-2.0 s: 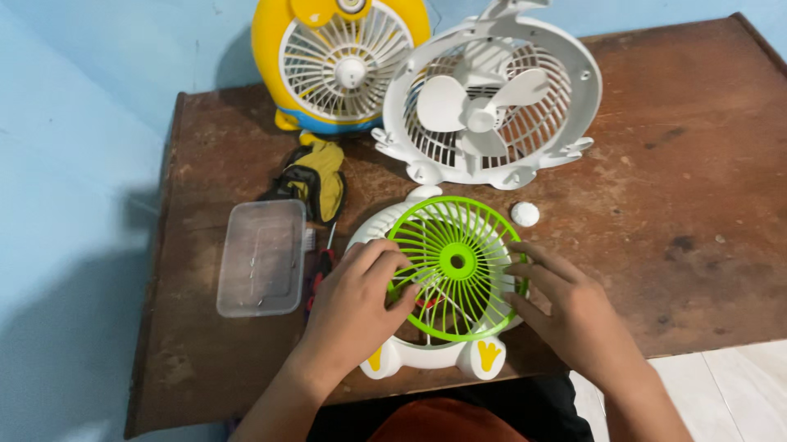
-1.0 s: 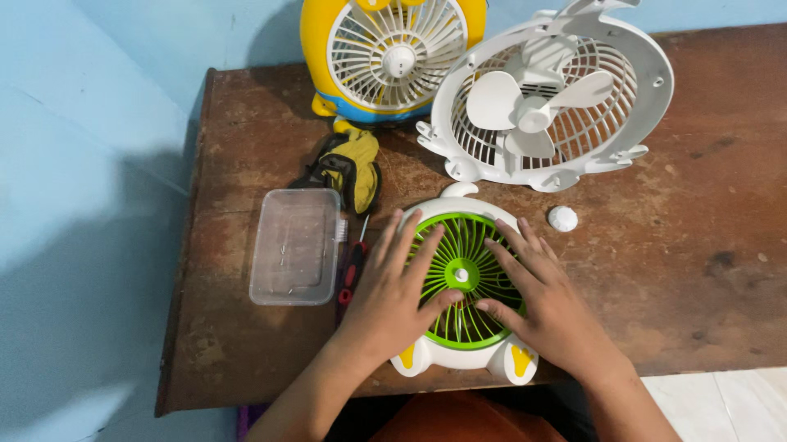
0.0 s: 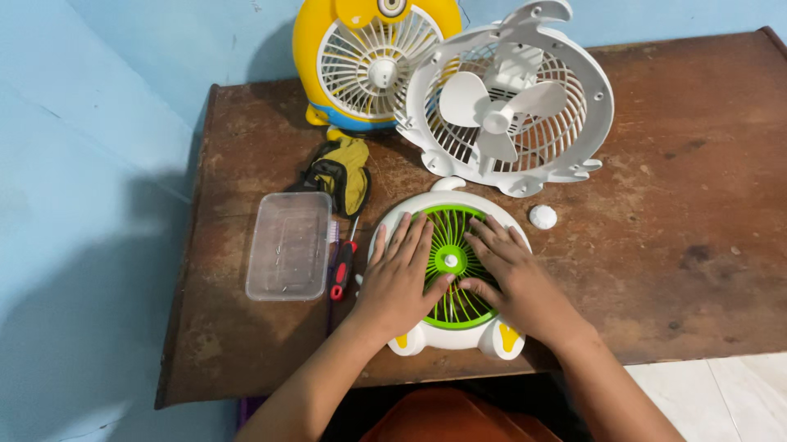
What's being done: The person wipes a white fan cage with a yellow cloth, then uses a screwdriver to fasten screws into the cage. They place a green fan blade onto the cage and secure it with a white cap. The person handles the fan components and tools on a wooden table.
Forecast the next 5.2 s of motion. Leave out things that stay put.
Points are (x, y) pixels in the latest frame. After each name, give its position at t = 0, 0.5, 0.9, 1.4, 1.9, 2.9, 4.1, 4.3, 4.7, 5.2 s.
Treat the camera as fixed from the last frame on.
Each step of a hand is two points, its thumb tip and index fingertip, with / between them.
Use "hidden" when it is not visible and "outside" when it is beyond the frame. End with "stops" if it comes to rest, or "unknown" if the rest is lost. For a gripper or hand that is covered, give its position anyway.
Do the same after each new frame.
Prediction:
small white round cap: (542, 217) (542, 220) (539, 216) (449, 254) (449, 255) (452, 257) stops
left hand: (450, 277)/(425, 222) (453, 265)/(436, 220) (443, 252)/(440, 217) (436, 252)/(436, 223) (437, 248)/(435, 220) (447, 266)/(439, 245) (448, 274)/(449, 244) (446, 274)/(451, 247) (447, 274)/(453, 246) (442, 270)/(459, 253)
right hand: (463, 285)/(467, 231) (550, 237)/(540, 206) (534, 229)/(544, 201) (453, 272)/(444, 235) (450, 275)/(446, 241) (459, 274)/(451, 242) (460, 272)/(463, 246) (462, 270)/(466, 247) stops

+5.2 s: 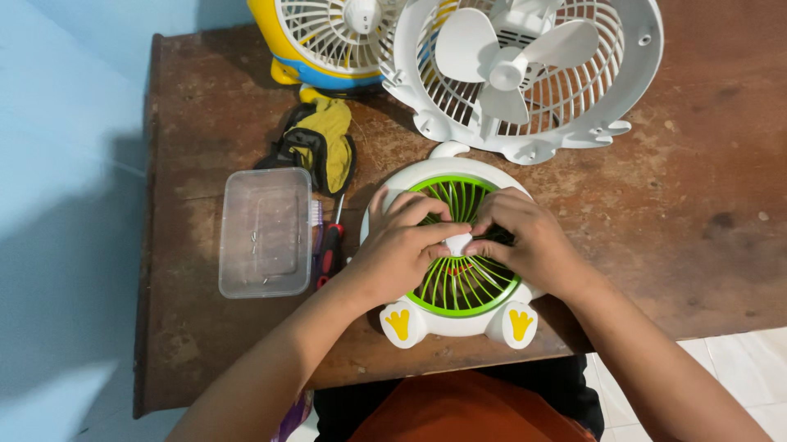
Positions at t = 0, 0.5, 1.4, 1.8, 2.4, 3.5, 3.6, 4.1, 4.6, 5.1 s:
left hand: (448, 253)/(468, 234) (453, 254)/(461, 230) (449, 251)/(462, 234) (457, 259)/(468, 232) (450, 256)/(468, 233) (455, 257)/(462, 232) (455, 257)/(461, 233) (454, 247)/(468, 234) (456, 256)/(463, 221) (448, 245)/(449, 210)
right hand: (467, 257)/(481, 232) (465, 267)/(471, 219) (471, 259)/(472, 226) (472, 257)/(470, 224) (476, 254)/(482, 229) (473, 258)/(479, 230) (473, 257)/(480, 230) (473, 259)/(485, 233) (473, 259)/(473, 219) (475, 249)/(489, 231)

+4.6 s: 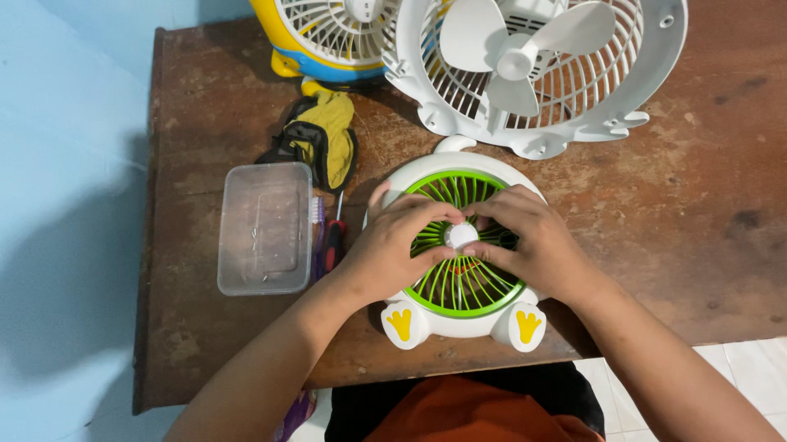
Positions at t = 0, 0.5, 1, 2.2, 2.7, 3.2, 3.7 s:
left hand: (451, 255)/(458, 218) (442, 243)/(444, 207) (452, 254)/(445, 204) (444, 226)/(442, 199) (451, 232)/(444, 200) (450, 231)/(445, 198) (449, 225)/(442, 189)
right hand: (469, 257)/(468, 216) (470, 247)/(485, 228) (485, 222)/(474, 213) (460, 260)/(454, 221) (461, 257)/(467, 218) (463, 259)/(467, 221) outside/(570, 259)

